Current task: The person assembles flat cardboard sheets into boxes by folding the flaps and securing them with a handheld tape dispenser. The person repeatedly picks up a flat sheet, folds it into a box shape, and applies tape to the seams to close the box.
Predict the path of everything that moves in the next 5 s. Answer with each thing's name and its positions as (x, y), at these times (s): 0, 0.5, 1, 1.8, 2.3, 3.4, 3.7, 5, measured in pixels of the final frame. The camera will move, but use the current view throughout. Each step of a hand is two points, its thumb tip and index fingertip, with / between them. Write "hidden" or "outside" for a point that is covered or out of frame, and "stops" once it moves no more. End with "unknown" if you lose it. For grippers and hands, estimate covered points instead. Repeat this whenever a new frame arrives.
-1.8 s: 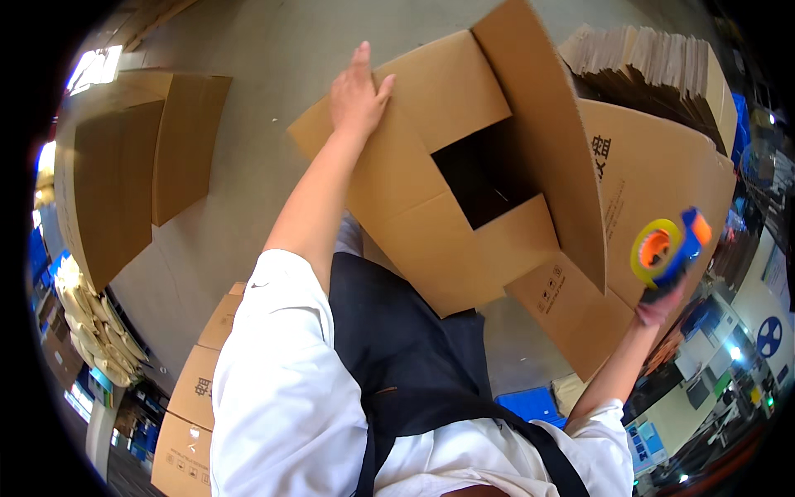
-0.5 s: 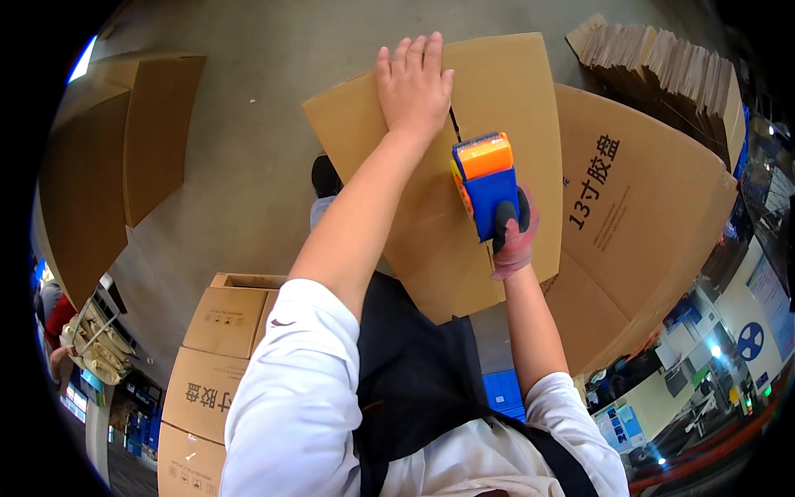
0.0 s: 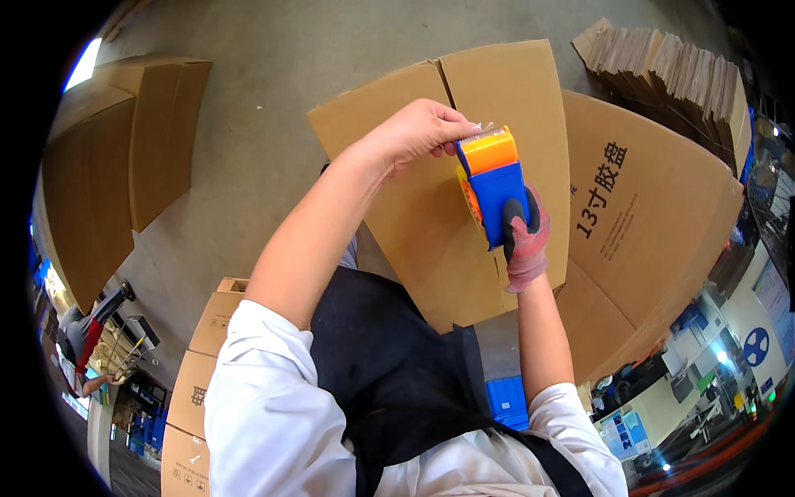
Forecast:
blue and orange tape dispenser: (493, 184) (483, 159) (480, 153) (512, 369) (462, 316) hidden hidden hidden
brown cardboard box: (453, 180) (460, 177) (462, 187) (471, 210) (425, 184) hidden hidden hidden
left hand: (479, 130)/(473, 141) (427, 33)/(418, 37) (466, 55)/(448, 58) (498, 186)/(525, 164) (499, 239)/(525, 220) unknown
right hand: (504, 212)/(511, 189) (488, 190)/(501, 166) (490, 184)/(491, 167) (514, 381)/(523, 370) (473, 290)/(474, 289) (522, 196)/(519, 159) unknown

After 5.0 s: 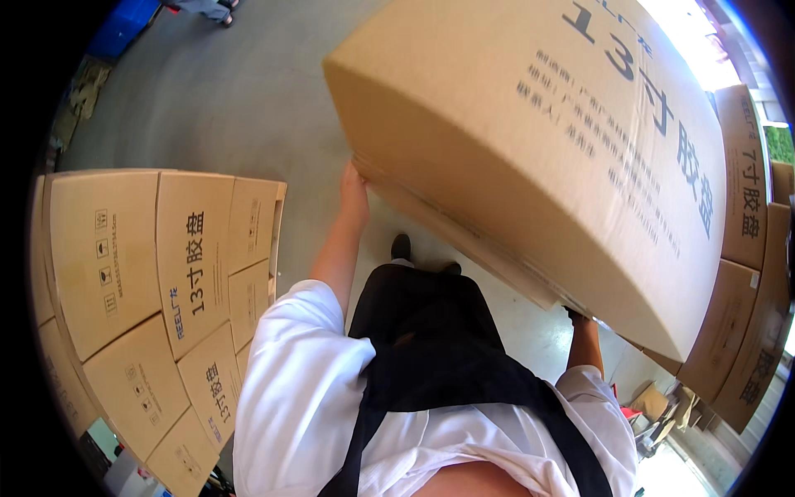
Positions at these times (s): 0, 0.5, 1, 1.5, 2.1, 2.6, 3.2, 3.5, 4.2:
blue and orange tape dispenser: hidden hidden (555, 309) (526, 257) (486, 194) (473, 230) (371, 310) (330, 341) (285, 435)
brown cardboard box: (534, 162) (524, 157) (432, 155) (346, 106) (215, 155) (210, 326) stops
brown cardboard box: (299, 453) (299, 453) (299, 453) (299, 453) (299, 453) (299, 453) (299, 453) (299, 453) (346, 439)
brown cardboard box: (460, 246) (458, 236) (429, 222) (363, 206) (338, 207) (293, 280) stops
brown cardboard box: hidden hidden (421, 227) hidden hidden (338, 208) stops
left hand: (355, 158)/(363, 151) (349, 154)/(370, 149) (333, 142)/(354, 136) (238, 181)/(257, 169) (243, 220)/(255, 212) (450, 390)/(451, 389) (453, 405)/(453, 400) (424, 438)/(424, 431) (351, 492)/outside
right hand: (602, 279)/(592, 270) (605, 273)/(595, 267) (589, 265)/(578, 259) (539, 177)/(526, 172) (479, 156)/(467, 158) (480, 223)/(479, 226) (369, 312)/(362, 305) (343, 342)/(334, 339) (288, 435)/(283, 434)

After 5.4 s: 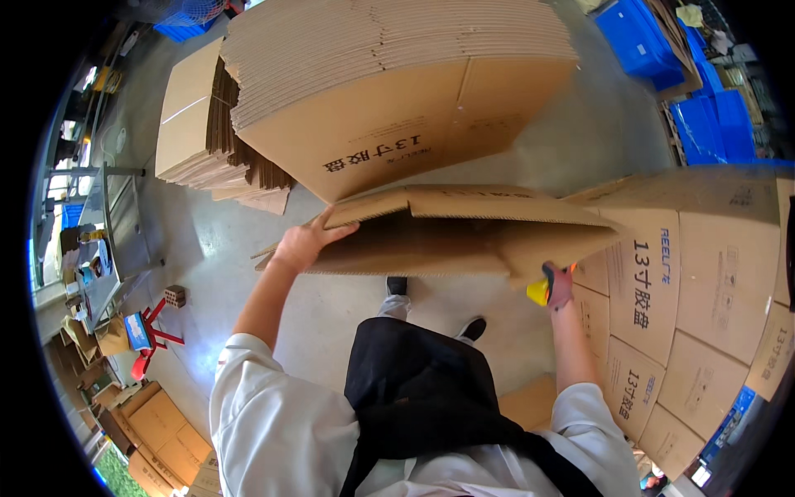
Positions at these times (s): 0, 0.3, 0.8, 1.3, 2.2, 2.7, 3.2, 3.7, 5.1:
blue and orange tape dispenser: (547, 286) (575, 373) (539, 392) (526, 363) (539, 375) (558, 387) (574, 394) (505, 342) (488, 333)
brown cardboard box: (441, 232) (465, 273) (452, 322) (470, 327) (466, 311) (466, 312) (455, 302) (470, 303) (469, 310)
left hand: (313, 240)/(351, 224) (384, 217)/(405, 182) (460, 312)/(475, 280) (436, 320)/(441, 303) (445, 237)/(443, 235) (452, 254)/(446, 240) (445, 239)/(434, 230) (441, 246)/(431, 245) (447, 254)/(440, 244)
right hand: (545, 263)/(557, 251) (552, 375)/(566, 359) (509, 389)/(524, 384) (510, 377)/(510, 366) (525, 383)/(541, 374) (553, 398)/(565, 388) (582, 407)/(583, 396) (505, 354)/(515, 341) (491, 354)/(496, 331)

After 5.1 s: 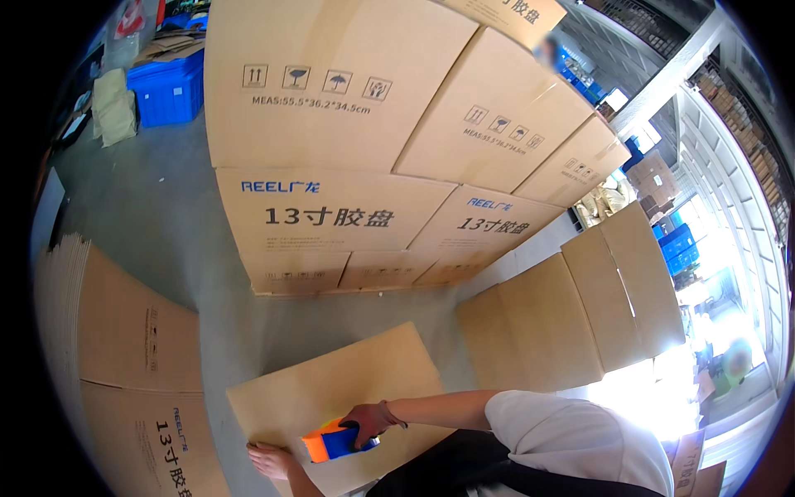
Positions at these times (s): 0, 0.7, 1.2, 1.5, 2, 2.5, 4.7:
blue and orange tape dispenser: (335, 441) (350, 428) (331, 430) (321, 432) (316, 439) (465, 365) (703, 365)
brown cardboard box: (342, 410) (328, 416) (326, 418) (325, 422) (325, 415) (348, 416) (524, 376)
left hand: (255, 445)/(247, 447) (294, 440)/(308, 435) (282, 440)/(285, 442) (234, 448)/(235, 450) (246, 429)/(240, 431) (238, 435)/(232, 432) (288, 496)/(291, 459)
right hand: (359, 446)/(341, 426) (371, 433)/(348, 416) (347, 434)/(332, 414) (332, 436)/(323, 420) (322, 440)/(316, 425) (479, 366)/(470, 355) (674, 386)/(663, 380)

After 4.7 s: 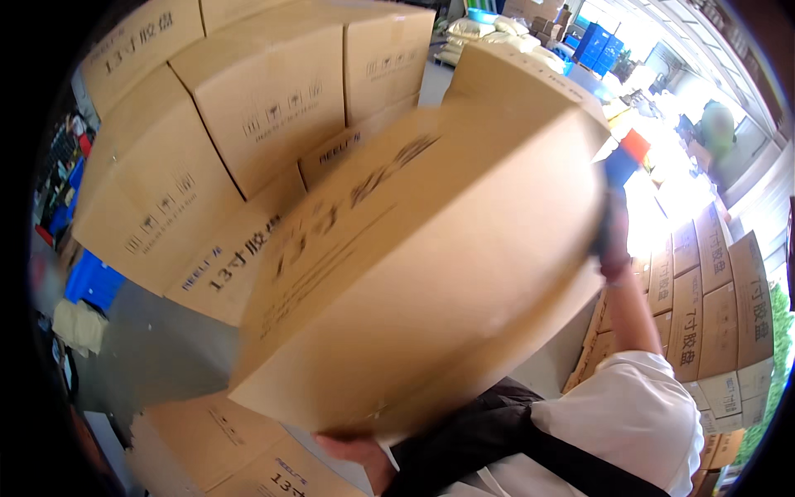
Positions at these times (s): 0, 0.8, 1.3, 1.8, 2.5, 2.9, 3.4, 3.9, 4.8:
blue and orange tape dispenser: (624, 159) (713, 136) (669, 126) (544, 115) (327, 430) (292, 411) (245, 408) (285, 397) (483, 330)
brown cardboard box: (416, 267) (620, 32) (545, 139) stops
brown cardboard box: (242, 454) (242, 454) (242, 454) (242, 454) (242, 454) outside (244, 476) (298, 455) (383, 411)
left hand: (316, 437)/(311, 413) outside (482, 19)/(456, 10) (406, 456)/(403, 459) outside outside outside outside (371, 473)/(341, 467)
right hand: (599, 196)/(585, 194) (695, 128)/(703, 124) (652, 123)/(660, 118) (537, 134)/(537, 123) (306, 427)/(318, 430) (285, 415)/(292, 399) (241, 420)/(239, 392) (256, 402)/(259, 392) (477, 362)/(465, 333)

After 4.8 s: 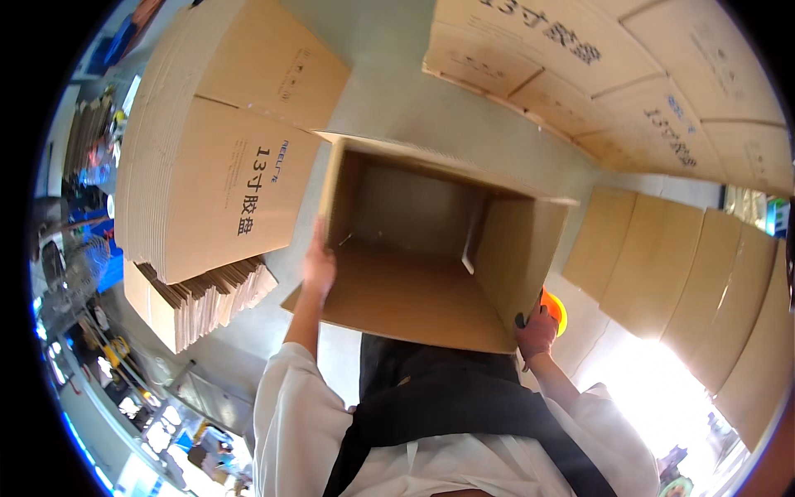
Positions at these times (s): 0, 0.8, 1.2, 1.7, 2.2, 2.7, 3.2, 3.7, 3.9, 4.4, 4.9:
blue and orange tape dispenser: (551, 313) (523, 300) (471, 251) (482, 256) (534, 204) (495, 239) (412, 257) (424, 257) (429, 257) (426, 256) (421, 256)
brown cardboard box: (429, 242) (411, 252) (406, 249) (426, 227) (422, 234) (425, 243) (430, 242) (424, 241) stops
left hand: (332, 258)/(322, 221) (366, 256)/(358, 223) (356, 255)/(351, 232) (282, 237)/(281, 223) (333, 190)/(324, 184) (340, 198)/(337, 196) (344, 203)/(337, 212) (350, 208)/(342, 201) (387, 231)/(398, 239) (391, 232)/(399, 242) (388, 239)/(397, 242)
right hand: (514, 318)/(540, 294) (496, 305)/(495, 284) (481, 265)/(487, 231) (488, 276)/(488, 259) (547, 222)/(552, 209) (495, 266)/(510, 245) (437, 263)/(434, 249) (446, 267)/(436, 252) (451, 269)/(439, 248) (447, 268)/(438, 251) (445, 263)/(437, 251)

